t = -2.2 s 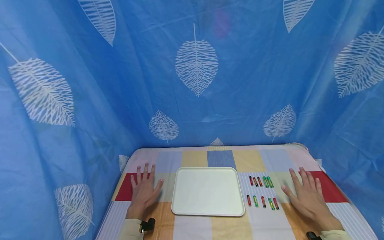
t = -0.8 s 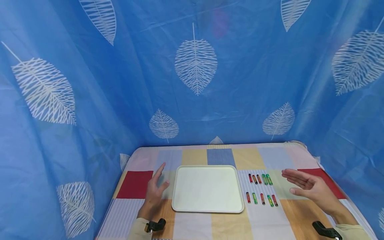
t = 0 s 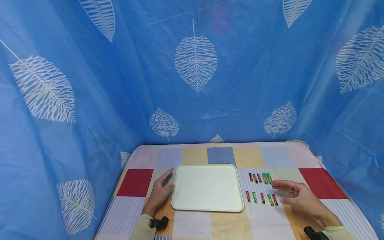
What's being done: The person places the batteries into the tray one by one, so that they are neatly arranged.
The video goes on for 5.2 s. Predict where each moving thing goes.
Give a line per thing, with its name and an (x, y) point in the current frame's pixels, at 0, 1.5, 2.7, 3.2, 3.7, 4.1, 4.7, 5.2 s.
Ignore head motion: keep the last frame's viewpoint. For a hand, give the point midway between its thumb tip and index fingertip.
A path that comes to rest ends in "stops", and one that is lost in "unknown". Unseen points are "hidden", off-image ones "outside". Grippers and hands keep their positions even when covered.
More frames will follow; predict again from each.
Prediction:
red battery: (275, 199) (275, 199) (275, 200) (272, 193) (257, 186) (239, 183) (205, 180) (186, 181)
right hand: (279, 191) (272, 197) (271, 199) (270, 192) (255, 185) (237, 182) (203, 182) (183, 182)

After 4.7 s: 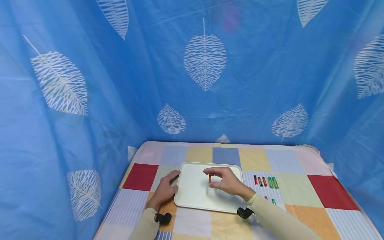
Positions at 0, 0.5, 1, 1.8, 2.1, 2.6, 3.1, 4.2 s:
red battery: (210, 179) (190, 179) (182, 180) stops
right hand: (208, 180) (188, 179) (179, 180) (177, 180) (176, 181) (179, 181) (187, 180) (250, 184)

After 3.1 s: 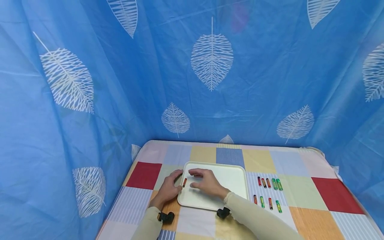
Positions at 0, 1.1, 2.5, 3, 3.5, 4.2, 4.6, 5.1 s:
green battery: (278, 207) (278, 207) (278, 207) (278, 207) (279, 206) (279, 199) (270, 188) (243, 179)
right hand: (191, 179) (255, 185) (280, 205) (279, 206) (278, 206) (278, 197) (273, 186) (246, 178)

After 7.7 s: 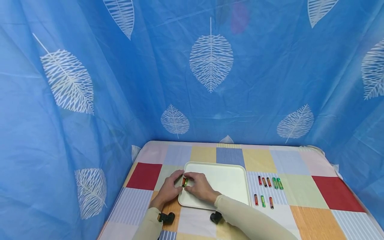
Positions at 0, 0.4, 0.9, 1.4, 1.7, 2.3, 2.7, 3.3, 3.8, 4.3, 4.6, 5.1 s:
right hand: (185, 182) (187, 182) (193, 181) (205, 178) (216, 176) (249, 175) (269, 184) (277, 197) (274, 198) stops

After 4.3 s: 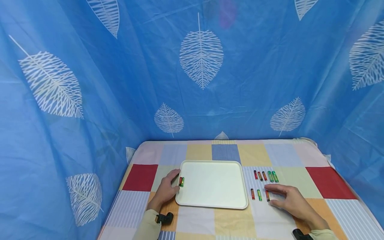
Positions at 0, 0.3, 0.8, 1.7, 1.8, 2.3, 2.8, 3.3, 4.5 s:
red and black battery: (268, 196) (268, 196) (267, 194) (250, 179) (245, 178) (220, 176) (201, 178) (190, 181) (185, 181)
right hand: (267, 196) (267, 196) (266, 195) (253, 178) (248, 177) (221, 175) (201, 178) (190, 181) (183, 181)

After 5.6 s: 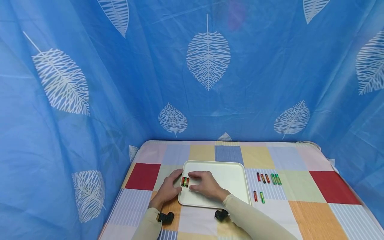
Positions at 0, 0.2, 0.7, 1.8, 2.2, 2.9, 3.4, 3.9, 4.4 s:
right hand: (190, 182) (193, 181) (203, 180) (234, 181) (247, 183) (265, 188) (263, 193) (262, 197) (261, 197)

